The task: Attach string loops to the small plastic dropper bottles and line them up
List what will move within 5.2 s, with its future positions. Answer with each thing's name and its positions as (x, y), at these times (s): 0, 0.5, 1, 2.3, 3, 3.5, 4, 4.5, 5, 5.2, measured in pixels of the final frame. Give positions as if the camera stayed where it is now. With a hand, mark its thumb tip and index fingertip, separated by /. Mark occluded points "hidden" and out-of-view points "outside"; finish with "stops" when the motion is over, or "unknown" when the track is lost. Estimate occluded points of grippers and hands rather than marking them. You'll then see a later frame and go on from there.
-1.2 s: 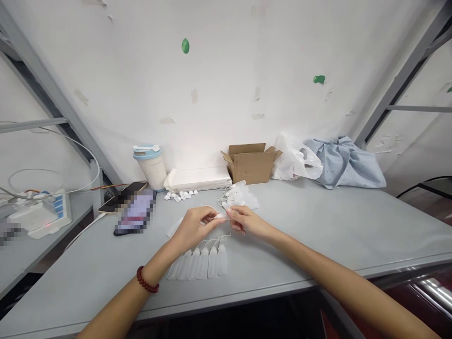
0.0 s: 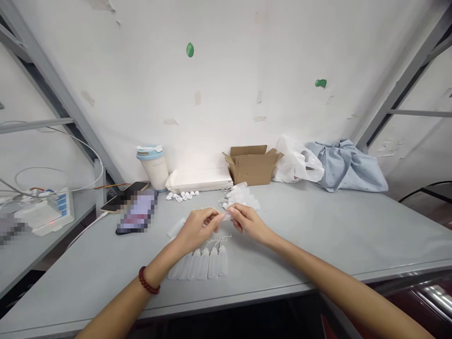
small translucent dropper bottle: (225, 216) (225, 216) (225, 218) (241, 197) stops
small translucent dropper bottle: (222, 261) (222, 261) (222, 261) (222, 261) (223, 262) (227, 234) (222, 224) (219, 227) (222, 220) (224, 219)
small white bottle cap: hidden hidden hidden (180, 197) (193, 203) (208, 213) (213, 216) (214, 219) (213, 215) (214, 214)
left hand: (224, 217)/(221, 228) (223, 213)/(218, 230) (223, 217)/(221, 226) (179, 203)/(183, 205) (196, 205)/(194, 200) (210, 216)/(210, 211) (213, 217)/(215, 214) (214, 222)/(214, 220) (216, 219)/(216, 215) (216, 218)/(217, 213)
right hand: (229, 207)/(232, 219) (228, 213)/(224, 221) (227, 210)/(235, 222) (245, 194)/(242, 196) (230, 269)/(221, 266) (231, 255)/(229, 257) (224, 244)/(225, 242) (225, 232)/(223, 237) (228, 216)/(231, 219) (227, 213)/(233, 218)

